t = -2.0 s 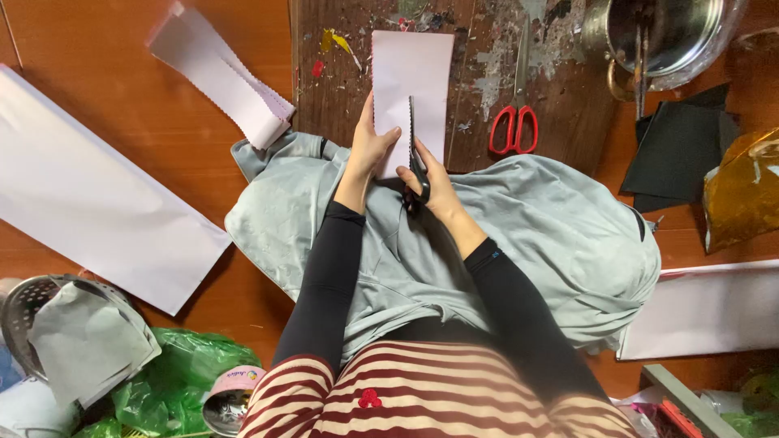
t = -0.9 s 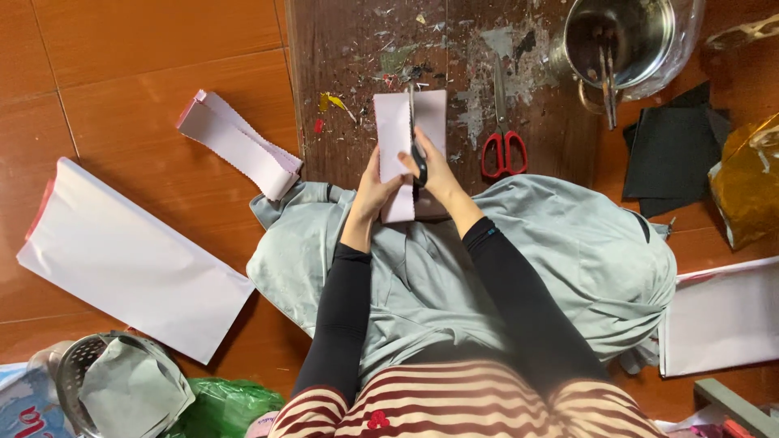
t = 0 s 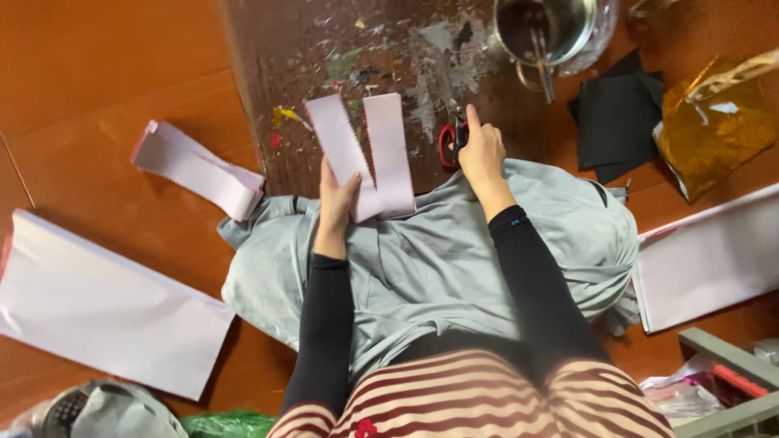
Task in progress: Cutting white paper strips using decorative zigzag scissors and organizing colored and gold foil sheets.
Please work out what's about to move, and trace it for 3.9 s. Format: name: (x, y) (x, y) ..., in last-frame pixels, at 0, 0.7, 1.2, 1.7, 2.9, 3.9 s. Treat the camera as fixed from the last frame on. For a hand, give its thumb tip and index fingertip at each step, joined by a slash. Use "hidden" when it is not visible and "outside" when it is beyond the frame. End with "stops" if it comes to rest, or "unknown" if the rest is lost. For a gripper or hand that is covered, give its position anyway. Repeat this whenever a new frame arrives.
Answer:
black-handled zigzag scissors: (459, 127) (531, 150) stops
bundle of zigzag-edged paper strips: (198, 169) (198, 169) (193, 189) (199, 187) (226, 177) (293, 196)
folded white paper strip: (343, 158) (173, 180) hidden hidden hidden hidden
folded white paper strip: (389, 155) (389, 155) (389, 155) (389, 155) (271, 153) hidden
left hand: (360, 176)/(337, 147) (214, 184)/(172, 190) (226, 195)/(193, 198) (243, 194)/(218, 209) (251, 172)/(245, 171) (328, 209)/(304, 179)
right hand: (451, 146)/(470, 104) (453, 154)/(453, 123) (437, 147)/(447, 136) (389, 178)/(406, 147) (264, 164)/(238, 91) (300, 168)/(320, 116)

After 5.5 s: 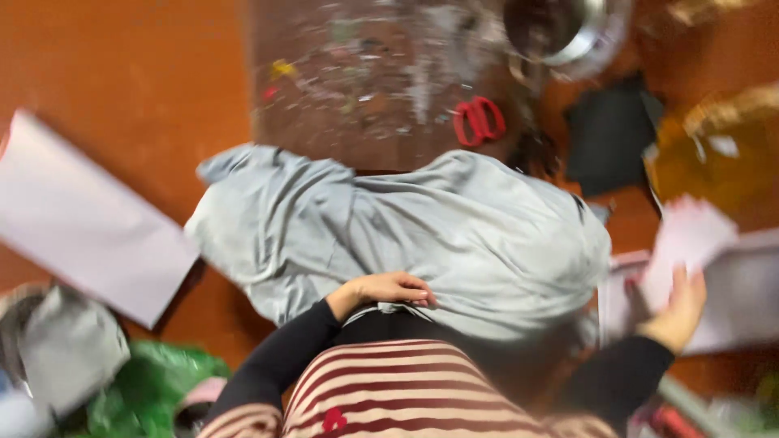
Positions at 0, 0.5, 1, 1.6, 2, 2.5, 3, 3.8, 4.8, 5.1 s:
large folded red-and-white paper: (85, 219) (85, 219) (110, 270) (126, 218) (124, 104) (317, 126) (334, 144) (352, 140) (347, 163) (315, 212)
bundle of zigzag-edged paper strips: (682, 249) hidden hidden hidden (678, 290) stops
left hand: (426, 295)/(435, 304) (185, 211)/(189, 203) (194, 242)/(160, 252) (65, 198)/(22, 191) (55, 140)/(4, 125) (259, 197)/(250, 179) (305, 236)/(293, 217) (300, 219)/(273, 194) unknown

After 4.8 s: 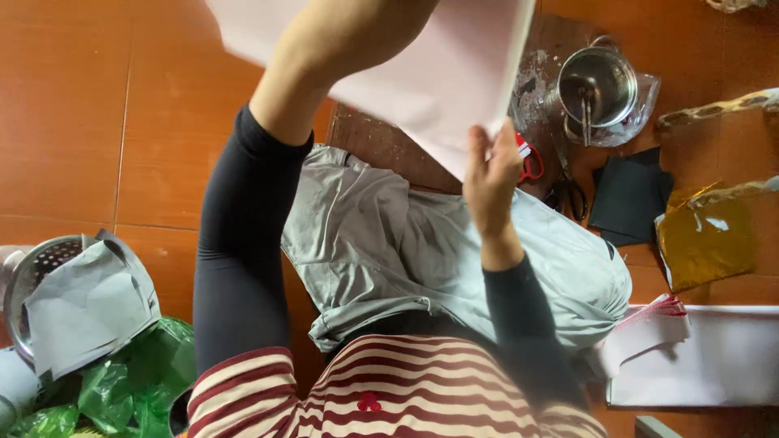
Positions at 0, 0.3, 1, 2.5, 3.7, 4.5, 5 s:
large folded red-and-white paper: (420, 67) (407, 79) (456, 75) (418, 4) (394, 88) stops
right hand: (476, 126)/(480, 116) (509, 71)/(500, 101) (554, 58)/(544, 63) (589, 2)/(595, 10) (482, 126)/(485, 131) (480, 132)/(485, 115) (480, 136)/(486, 117)

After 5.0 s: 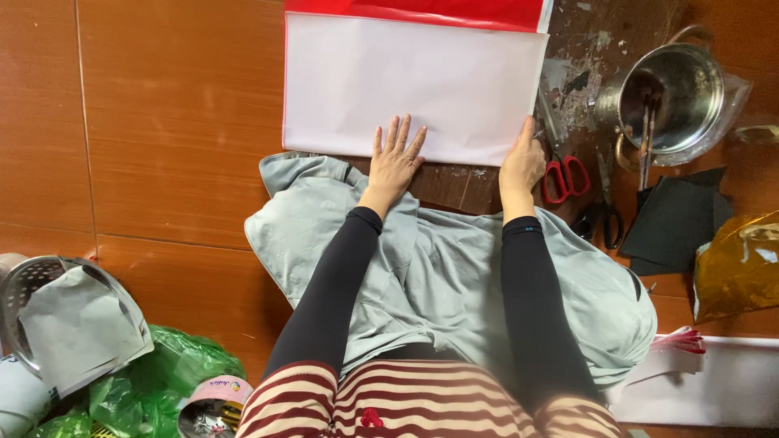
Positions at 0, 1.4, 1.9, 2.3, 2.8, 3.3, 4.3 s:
large folded red-and-white paper: (414, 67) (407, 32) (410, 40) (429, 28) (427, 10) outside (433, 8)
left hand: (424, 156)/(425, 125) (405, 170)/(364, 120) (400, 187)/(360, 137) (408, 185)/(368, 137) (415, 134)/(379, 94) (385, 41)/outside (374, 30)/outside
right hand: (519, 139)/(531, 116) (484, 130)/(494, 113) outside outside outside outside outside

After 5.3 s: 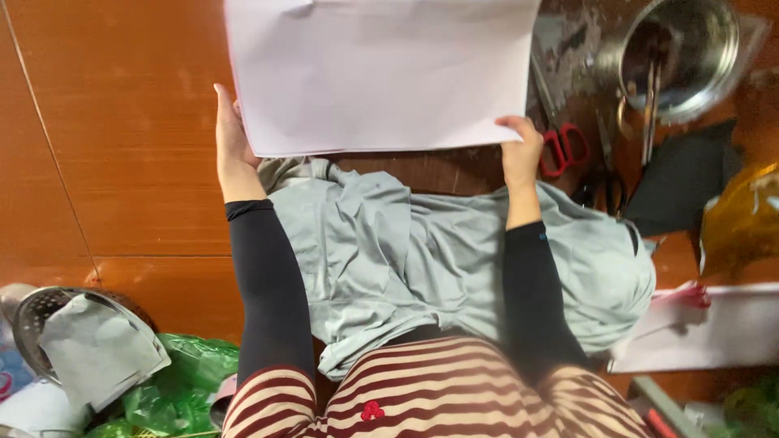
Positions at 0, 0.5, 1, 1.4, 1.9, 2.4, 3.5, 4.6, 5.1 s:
large folded red-and-white paper: (383, 73) (389, 84) (386, 72) (389, 67) (387, 68) (392, 70) (376, 69) (557, 111) (558, 108)
left hand: (225, 84)/(258, 77) (275, 112)/(264, 100) (355, 63)/(336, 15) (401, 29)/outside (403, 26)/outside (396, 26)/outside (276, 4)/outside (419, 127)/(385, 25) (422, 129)/(428, 114)
right hand: (503, 130)/(501, 120) (501, 126)/(501, 120) (501, 124)/(506, 116) (505, 124)/(507, 116) (506, 122)/(507, 114) (388, 25)/outside (476, 113)/(489, 82) (645, 144)/(645, 86) (569, 149)/(576, 125)

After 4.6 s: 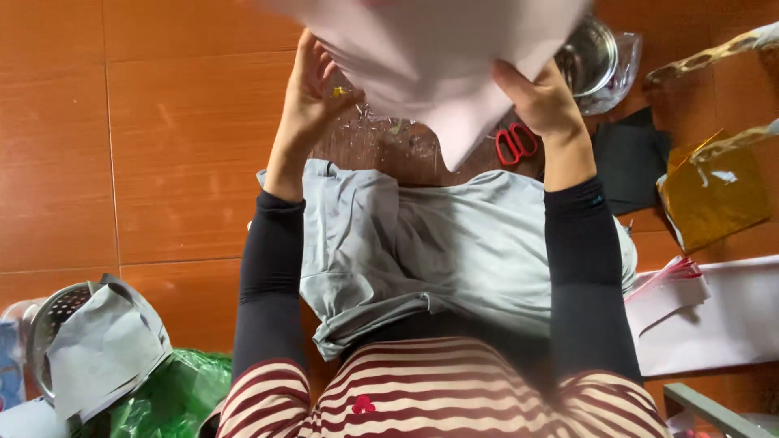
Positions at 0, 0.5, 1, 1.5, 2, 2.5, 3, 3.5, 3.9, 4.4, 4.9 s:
black-handled zigzag scissors: (558, 180) (558, 180) (558, 180) (558, 180) (558, 180) (558, 180) (558, 180) (558, 180) (557, 176) (419, 228) (359, 208)
red-handled scissors: (511, 131) (511, 131) (511, 131) (511, 131) (496, 153) (527, 179) (515, 161) (488, 123) stops
large folded red-and-white paper: (438, 61) (466, 91) (430, 83) (386, 109) (402, 115) (402, 111) (414, 114) (417, 116) (417, 122) (410, 125) (410, 125)
left hand: (358, 87)/(325, 22) (374, 116)/(378, 107) (351, 87)/(348, 67) (303, 158)/(292, 140) (321, 151)/(313, 135) (320, 140)/(314, 124) (329, 137)/(325, 122) (329, 131)/(327, 120) (323, 155)/(326, 150) (329, 166)/(330, 166) (344, 176)/(329, 155)
right hand: (499, 71)/(490, 42) (489, 124)/(490, 108) (466, 108)/(471, 95) (408, 132)/(398, 129) (486, 156)/(492, 144) (536, 192)/(543, 172) (513, 171)/(522, 141) (527, 176)/(534, 167) (557, 204)/(566, 170) (426, 237)/(422, 230) (363, 205)/(357, 220)

